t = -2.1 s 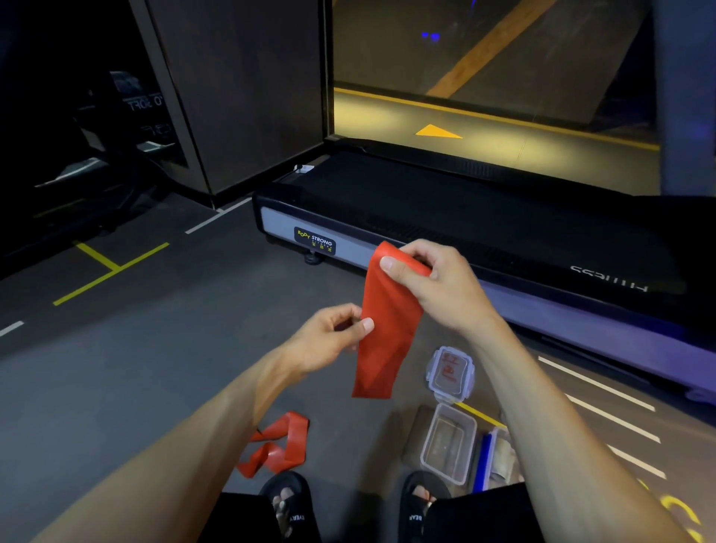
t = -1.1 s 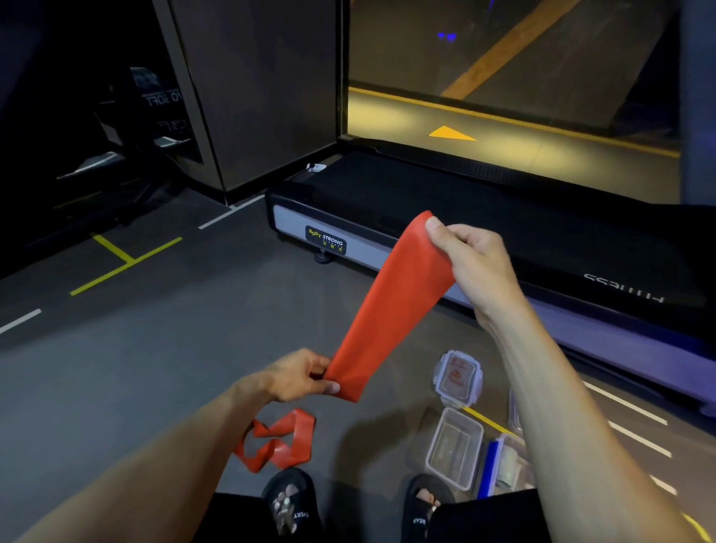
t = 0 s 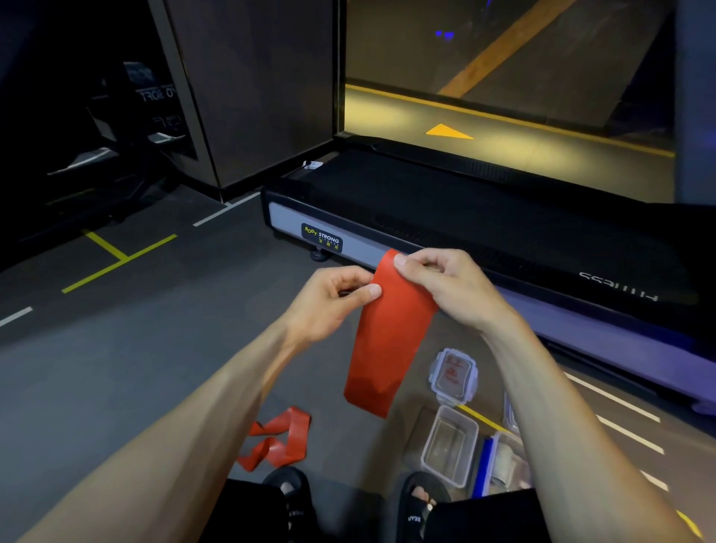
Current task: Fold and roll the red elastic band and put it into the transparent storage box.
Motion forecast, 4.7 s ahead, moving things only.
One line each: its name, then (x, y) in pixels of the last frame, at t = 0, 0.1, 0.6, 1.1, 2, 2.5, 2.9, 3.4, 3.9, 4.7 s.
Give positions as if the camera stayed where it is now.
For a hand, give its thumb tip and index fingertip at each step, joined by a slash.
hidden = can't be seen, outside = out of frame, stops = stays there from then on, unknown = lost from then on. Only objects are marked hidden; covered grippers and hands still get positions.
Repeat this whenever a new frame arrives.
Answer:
red elastic band: (389, 333) (388, 331) (393, 343) (404, 346) (401, 355) (396, 341) (399, 354) (394, 349) (393, 348) (402, 336)
left hand: (376, 291)/(383, 290) (377, 294)/(381, 294) (389, 294)/(388, 262) (398, 298)/(405, 282) (394, 316)/(394, 295) (388, 320)/(397, 295) (394, 317)/(399, 279) (401, 314)/(399, 287) (400, 318)/(398, 283) (391, 316)/(379, 316)
right hand: (395, 258)/(394, 272) (398, 261)/(397, 269) (409, 259)/(429, 292) (401, 287)/(409, 291) (398, 312)/(409, 305) (401, 288)/(407, 304) (406, 280)/(405, 301) (396, 294)/(400, 299) (396, 291)/(393, 296) (395, 293)/(400, 285)

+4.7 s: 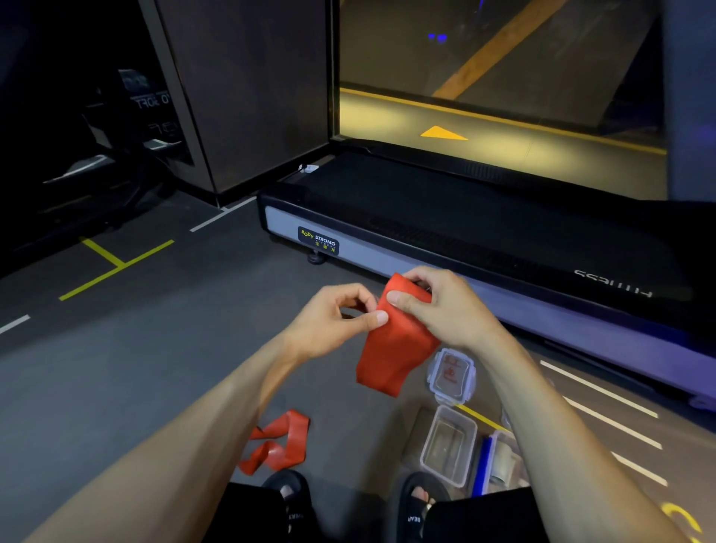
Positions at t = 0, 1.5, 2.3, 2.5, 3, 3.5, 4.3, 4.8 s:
red elastic band: (396, 336) (388, 340) (394, 337) (387, 340) (378, 339) (398, 320) (398, 322) (406, 311)
left hand: (384, 317)/(373, 317) (386, 301)/(393, 285) (386, 306)/(381, 319) (383, 304)/(380, 318) (382, 295)/(379, 312) (363, 337)/(365, 317) (363, 370)/(363, 350) (362, 351)/(357, 356)
right hand: (388, 293)/(394, 286) (394, 277)/(406, 311) (400, 274)/(408, 302) (404, 276)/(403, 300) (377, 276)/(393, 302) (394, 262)/(400, 296) (393, 260)/(391, 289) (424, 237)/(409, 271)

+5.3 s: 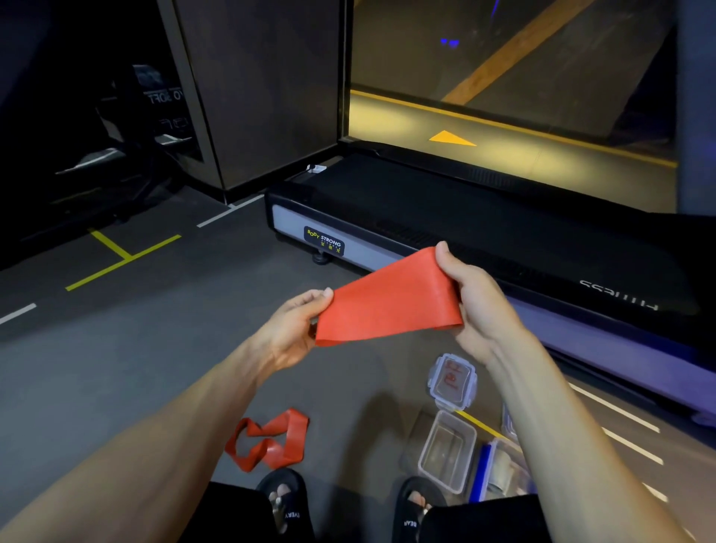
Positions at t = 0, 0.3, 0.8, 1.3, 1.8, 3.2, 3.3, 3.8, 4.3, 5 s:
red elastic band: (394, 300) (397, 300) (396, 298) (394, 294) (379, 302) (359, 296) (359, 296) (368, 297) (363, 292) (358, 282)
left hand: (334, 293)/(332, 302) (340, 298)/(353, 301) (346, 310)/(353, 311) (337, 298)/(347, 304) (321, 298)/(335, 295) (290, 256)/(301, 257) (291, 257)/(302, 258) (302, 261)/(312, 263) (306, 260)/(316, 261) (308, 256)/(318, 257)
right hand: (434, 240)/(406, 270) (434, 237)/(404, 267) (439, 238)/(414, 268) (438, 233)/(410, 259) (430, 255)/(403, 271) (393, 272)/(381, 274) (396, 272)/(380, 274) (383, 263)/(380, 272) (387, 266)/(375, 267) (363, 245)/(360, 256)

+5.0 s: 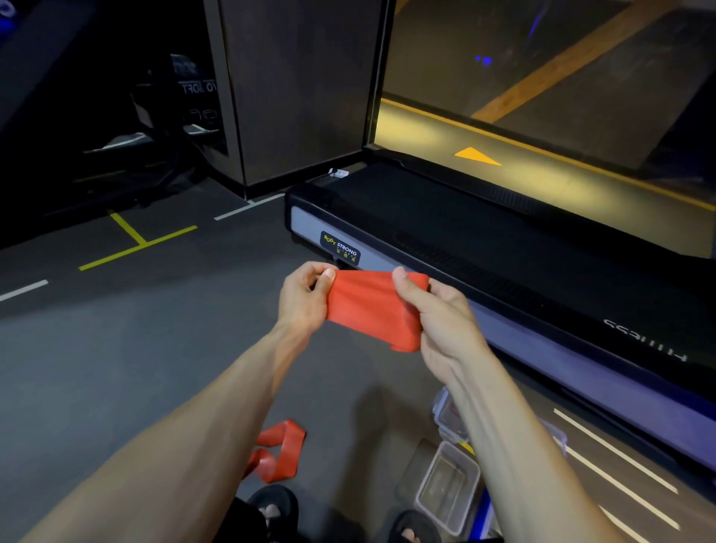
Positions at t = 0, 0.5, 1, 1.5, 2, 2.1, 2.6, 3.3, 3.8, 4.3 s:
red elastic band: (378, 306) (373, 301) (374, 307) (378, 302) (382, 311) (381, 311) (389, 313) stops
left hand: (327, 270)/(338, 273) (331, 270)/(340, 274) (329, 270)/(337, 274) (343, 271)/(352, 276) (350, 276)/(358, 281) (351, 276)/(359, 282) (365, 279)/(372, 285) (372, 277)/(378, 283) (375, 274)/(381, 282) (382, 272)/(388, 279)
right hand: (391, 269)/(386, 279) (404, 259)/(382, 276) (378, 280)/(386, 283) (398, 271)/(382, 274) (385, 276)/(385, 284) (385, 277)/(381, 287) (392, 266)/(389, 283) (409, 271)/(396, 287) (393, 276)/(386, 284) (401, 278)/(387, 284)

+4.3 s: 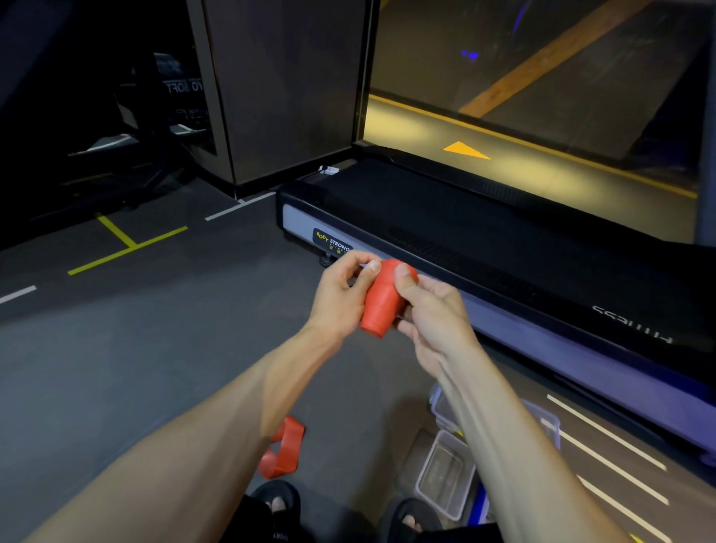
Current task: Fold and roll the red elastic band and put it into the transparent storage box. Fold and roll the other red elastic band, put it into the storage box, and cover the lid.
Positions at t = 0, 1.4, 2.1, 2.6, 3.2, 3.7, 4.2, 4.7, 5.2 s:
red elastic band: (384, 299) (414, 329) (458, 450) (441, 468) (440, 460) stops
red elastic band: (285, 448) (285, 448) (285, 448) (285, 448) (285, 448) (285, 448) (285, 448) (267, 439) (280, 427)
left hand: (376, 263)/(383, 270) (414, 323)/(429, 312) (384, 406)/(397, 398) (355, 455)/(366, 446) (351, 460)/(363, 455) (359, 465)/(373, 463) (348, 460)/(358, 460) (292, 468)/(275, 456) (300, 416)/(286, 419)
right hand: (395, 268)/(381, 275) (424, 317)/(414, 315) (458, 440)/(466, 451) (444, 449)/(450, 461) (439, 444)/(451, 455) (441, 441)/(456, 454) (444, 438)/(446, 450) (353, 435)/(354, 441) (360, 419)/(354, 418)

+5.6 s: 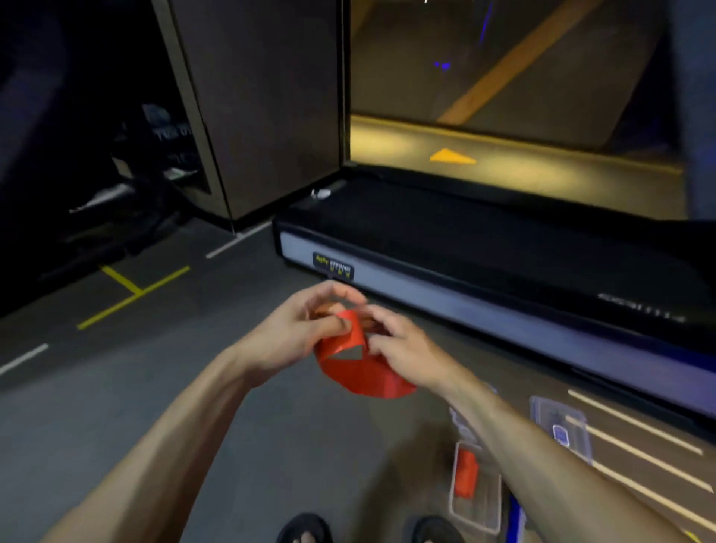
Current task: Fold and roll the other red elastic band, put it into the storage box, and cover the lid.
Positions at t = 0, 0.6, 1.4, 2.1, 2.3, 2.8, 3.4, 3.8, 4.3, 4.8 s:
red elastic band: (358, 360) (321, 386) (354, 368) (346, 393) (359, 397) (425, 336) (413, 344) (412, 370) (423, 388) (373, 390)
left hand: (348, 330)/(359, 309) (276, 274)/(274, 254) (278, 307)/(275, 279) (340, 329)/(345, 297) (362, 350)/(359, 319) (319, 376)/(325, 381) (339, 338)/(340, 329) (354, 400)/(358, 368) (375, 322)/(387, 325) (370, 331)/(390, 321)
right hand: (369, 350)/(343, 324) (357, 420)/(350, 412) (424, 355)/(429, 359) (369, 368)/(366, 367) (394, 331)/(390, 334) (517, 277)/(515, 294) (515, 287)/(503, 291) (473, 297)/(485, 309) (446, 340)/(442, 333) (396, 338)/(392, 323)

